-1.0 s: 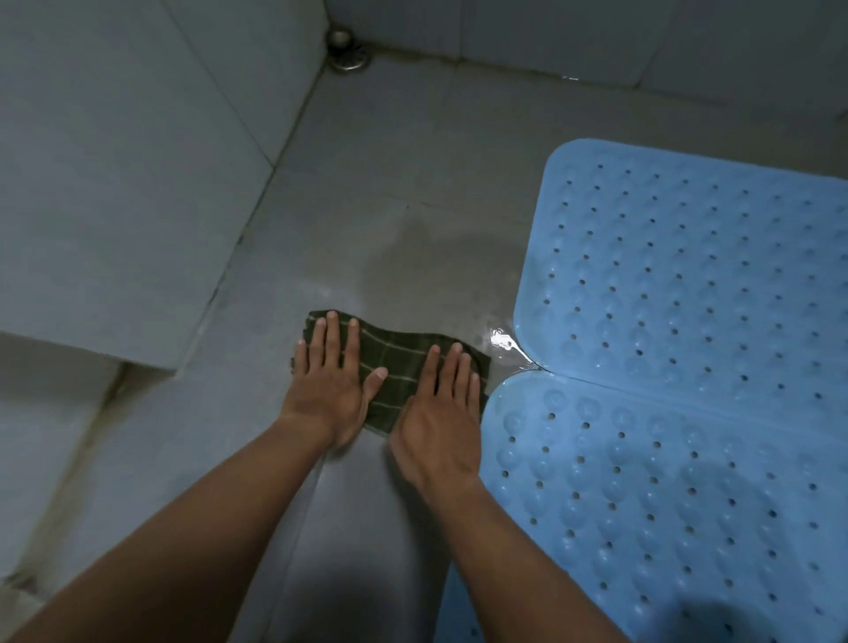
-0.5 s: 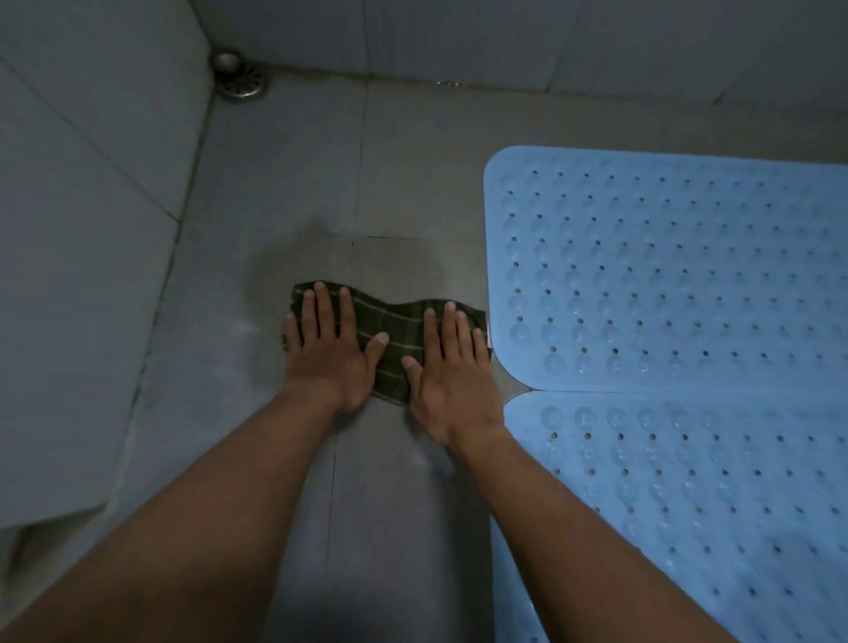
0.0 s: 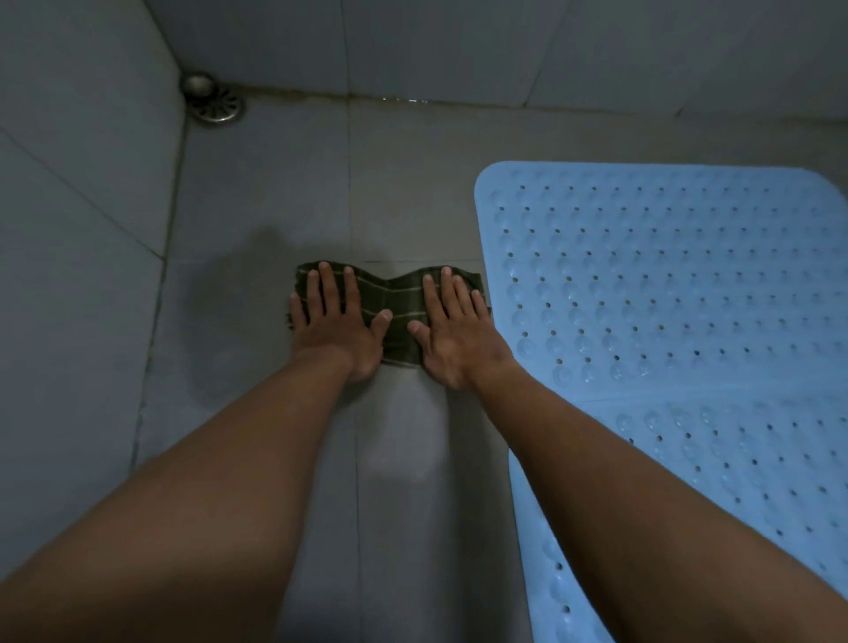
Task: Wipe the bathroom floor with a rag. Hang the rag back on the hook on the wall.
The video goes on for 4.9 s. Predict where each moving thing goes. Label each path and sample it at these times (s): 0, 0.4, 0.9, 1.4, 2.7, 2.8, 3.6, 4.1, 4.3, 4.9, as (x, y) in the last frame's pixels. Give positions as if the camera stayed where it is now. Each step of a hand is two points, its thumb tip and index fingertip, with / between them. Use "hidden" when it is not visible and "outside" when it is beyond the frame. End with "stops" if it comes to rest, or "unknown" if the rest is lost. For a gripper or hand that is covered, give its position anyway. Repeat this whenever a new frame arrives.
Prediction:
dark green plaid rag: (394, 313) (393, 276) (395, 214) (393, 179) outside outside hidden hidden hidden hidden
left hand: (384, 307)/(345, 267) (383, 268)/(347, 231) (386, 204)/(350, 172) (385, 168)/(350, 136) outside outside unknown
right hand: (415, 319)/(431, 274) (415, 278)/(429, 239) (413, 213)/(423, 176) (410, 178)/(423, 145) outside outside unknown

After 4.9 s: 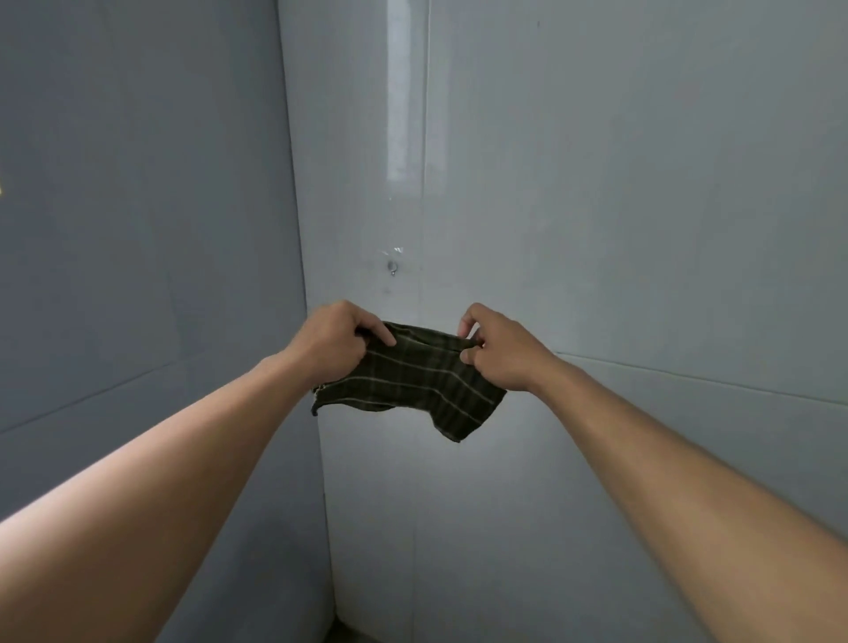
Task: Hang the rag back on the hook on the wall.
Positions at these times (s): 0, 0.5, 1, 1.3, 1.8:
dark green plaid rag: (413, 371) (383, 303) (382, 275) (386, 290) (385, 303)
left hand: (355, 334)/(392, 341) (348, 270)/(379, 265) (361, 270)/(375, 252) (360, 315)/(371, 280) (366, 310)/(379, 285)
right hand: (465, 348)/(461, 336) (418, 291)/(402, 299) (404, 261)/(399, 255) (398, 280)/(398, 274) (405, 299)/(398, 286)

